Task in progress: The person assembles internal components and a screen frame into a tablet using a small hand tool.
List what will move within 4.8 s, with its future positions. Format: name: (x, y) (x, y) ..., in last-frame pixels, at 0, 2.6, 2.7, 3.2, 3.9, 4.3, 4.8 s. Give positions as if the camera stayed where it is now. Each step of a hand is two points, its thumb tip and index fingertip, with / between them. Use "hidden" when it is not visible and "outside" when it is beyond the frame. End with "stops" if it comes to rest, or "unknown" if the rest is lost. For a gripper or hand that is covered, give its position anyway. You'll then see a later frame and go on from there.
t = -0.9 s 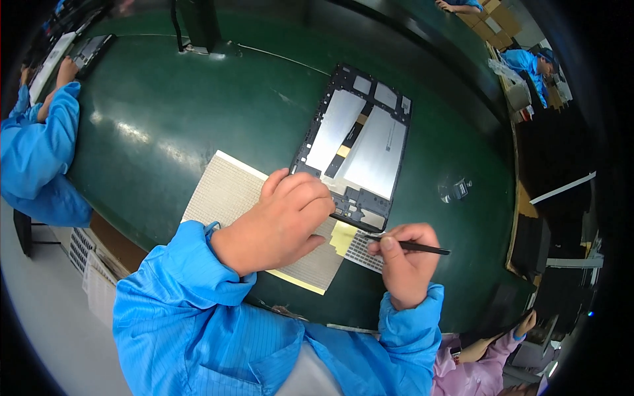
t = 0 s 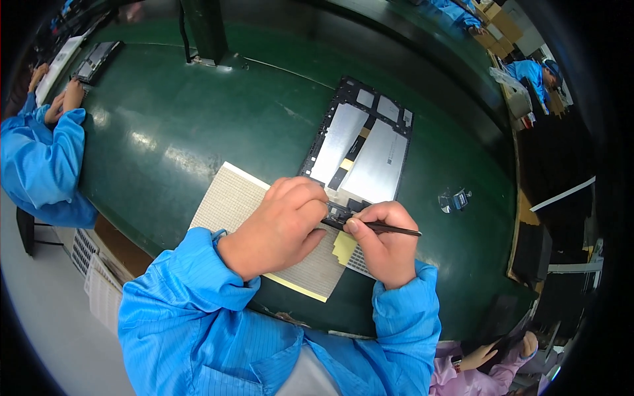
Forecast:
black tweezers: (384, 228) (426, 207) (426, 206) (413, 202) (377, 219) (363, 213) (483, 263)
tablet screen frame assembly: (361, 154) (352, 181) (349, 182) (180, 143) (148, 100) stops
tablet screen frame assembly: hidden hidden hidden hidden (532, 297) (532, 297) (496, 258)
left hand: (316, 235)/(325, 216) (347, 207)/(343, 187) (346, 215)/(343, 193) (172, 171)/(179, 164) (299, 240)/(313, 213) (324, 253)/(340, 236) (329, 249)/(337, 232)
right hand: (349, 226)/(359, 220) (433, 199)/(424, 196) (433, 199)/(424, 196) (416, 191)/(411, 192) (370, 202)/(367, 192) (345, 219)/(351, 209) (481, 261)/(491, 258)

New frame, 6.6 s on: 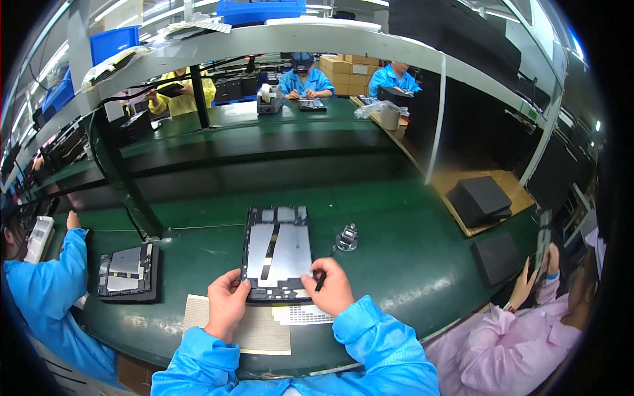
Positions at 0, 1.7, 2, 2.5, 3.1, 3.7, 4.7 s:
black tweezers: (321, 277) (359, 237) (359, 239) (359, 242) (358, 309) (356, 308) (309, 301)
left hand: (250, 283)/(246, 271) (253, 301)/(248, 287) (252, 301)/(247, 288) (253, 301)/(248, 287) (293, 338)/(294, 325) (297, 344)/(299, 330) (269, 323)/(271, 305)
right hand: (304, 278)/(314, 271) (347, 241)/(353, 223) (348, 242)/(354, 224) (347, 242)/(355, 224) (344, 306)/(345, 306) (340, 312)/(345, 308) (289, 306)/(294, 298)

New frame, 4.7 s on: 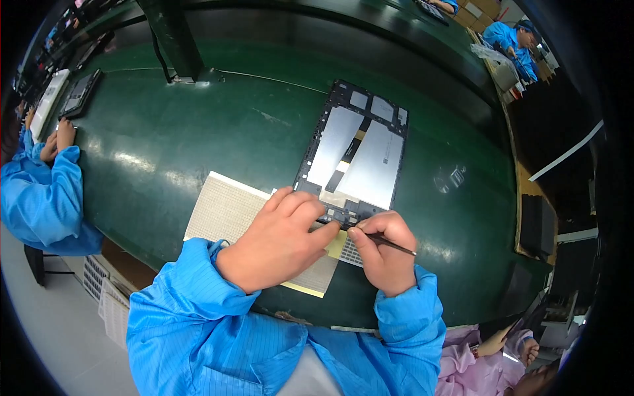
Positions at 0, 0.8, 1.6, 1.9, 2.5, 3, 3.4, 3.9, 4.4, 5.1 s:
black tweezers: (381, 241) (369, 259) (380, 226) (386, 237) (374, 259) (401, 233) (399, 236) (395, 233) (378, 227) (421, 200)
left hand: (316, 246)/(332, 226) (311, 243)/(327, 219) (311, 241)/(322, 217) (310, 240)/(322, 218) (311, 244)/(332, 218) (312, 243)/(330, 218) unknown
right hand: (353, 234)/(363, 227) (343, 256)/(354, 251) (349, 223)/(361, 220) (354, 233)/(366, 232) (350, 258)/(360, 254) (371, 227)/(381, 225) (370, 232)/(382, 228) (365, 230)/(376, 227) (347, 224)/(359, 220) (421, 188)/(420, 190)

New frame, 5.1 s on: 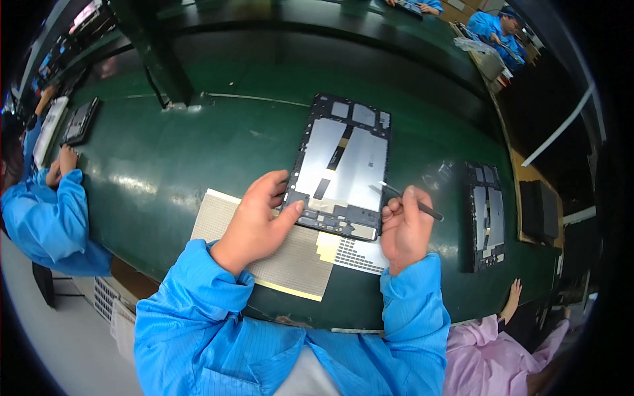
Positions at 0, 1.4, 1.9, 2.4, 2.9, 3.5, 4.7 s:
black tweezers: (411, 201) hidden (498, 235) (465, 314) (447, 358) (429, 261) (424, 269)
tablet screen frame assembly: (342, 166) (136, 173) stops
tablet screen frame assembly: (485, 215) (485, 215) (482, 215) (454, 264) (460, 295) (351, 160) (347, 167)
left hand: (303, 212)/(291, 176) (139, 205)/(143, 210) (155, 209)/(149, 208) (409, 316)/(413, 283) (433, 329)/(433, 303) (323, 191)/(318, 175) (354, 299)/(368, 280)
right hand: (410, 189)/(409, 191) (452, 203)/(450, 196) (497, 233)/(499, 226) (461, 309)/(465, 299) (443, 350)/(456, 335) (442, 240)/(418, 240) (407, 267)/(415, 265)

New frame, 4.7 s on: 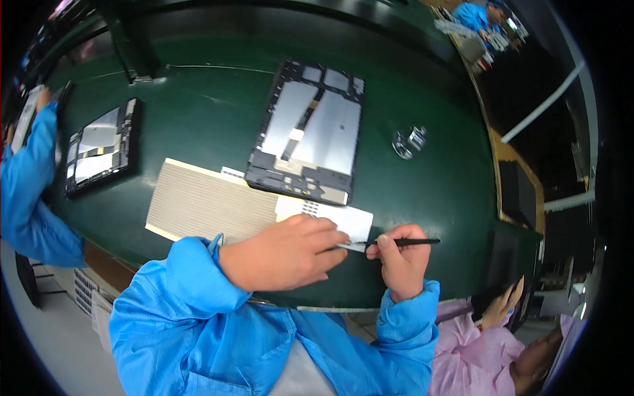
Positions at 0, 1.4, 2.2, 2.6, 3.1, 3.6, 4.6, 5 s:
black tweezers: (398, 242) (333, 221) (346, 187) (343, 192) (329, 226) (329, 226) (361, 199) (356, 194)
left hand: (321, 273)/(336, 252) (266, 209)/(286, 188) (270, 208)/(286, 187) stops
right hand: (379, 239)/(388, 238) (308, 223)/(317, 216) (314, 186)/(326, 184) (308, 191)/(322, 186) (300, 228)/(309, 222) (304, 226)/(314, 219) (328, 197)/(338, 194) (324, 195)/(334, 191)

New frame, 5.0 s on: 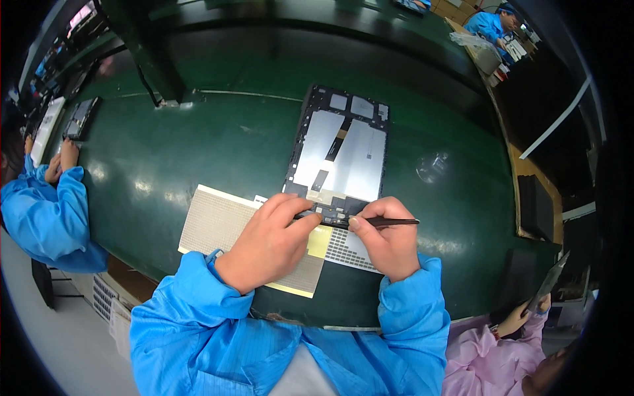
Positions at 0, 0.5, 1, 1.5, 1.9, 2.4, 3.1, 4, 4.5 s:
black tweezers: (381, 222) (387, 199) (406, 209) (452, 180) (438, 174) (470, 197) (493, 243) (469, 327) (432, 185)
tablet screen frame assembly: (340, 156) (340, 158) (296, 173) (155, 165) (152, 156) stops
tablet screen frame assembly: (548, 282) (548, 282) (548, 282) (548, 282) (548, 282) (548, 282) (480, 211) (466, 272) (326, 169)
left hand: (301, 235)/(316, 218) (301, 203)/(287, 173) (242, 201)/(261, 189) (148, 181)/(162, 173) (168, 202)/(150, 187) (313, 276)/(318, 247) (324, 261)/(324, 242) (405, 313)/(422, 268) (289, 185)/(289, 161)
right hand: (351, 223)/(360, 219) (376, 191)/(381, 186) (397, 191)/(393, 186) (443, 171)/(458, 157) (432, 171)/(447, 154) (464, 192)/(474, 180) (488, 236)/(492, 236) (466, 309)/(475, 303) (424, 181)/(438, 162)

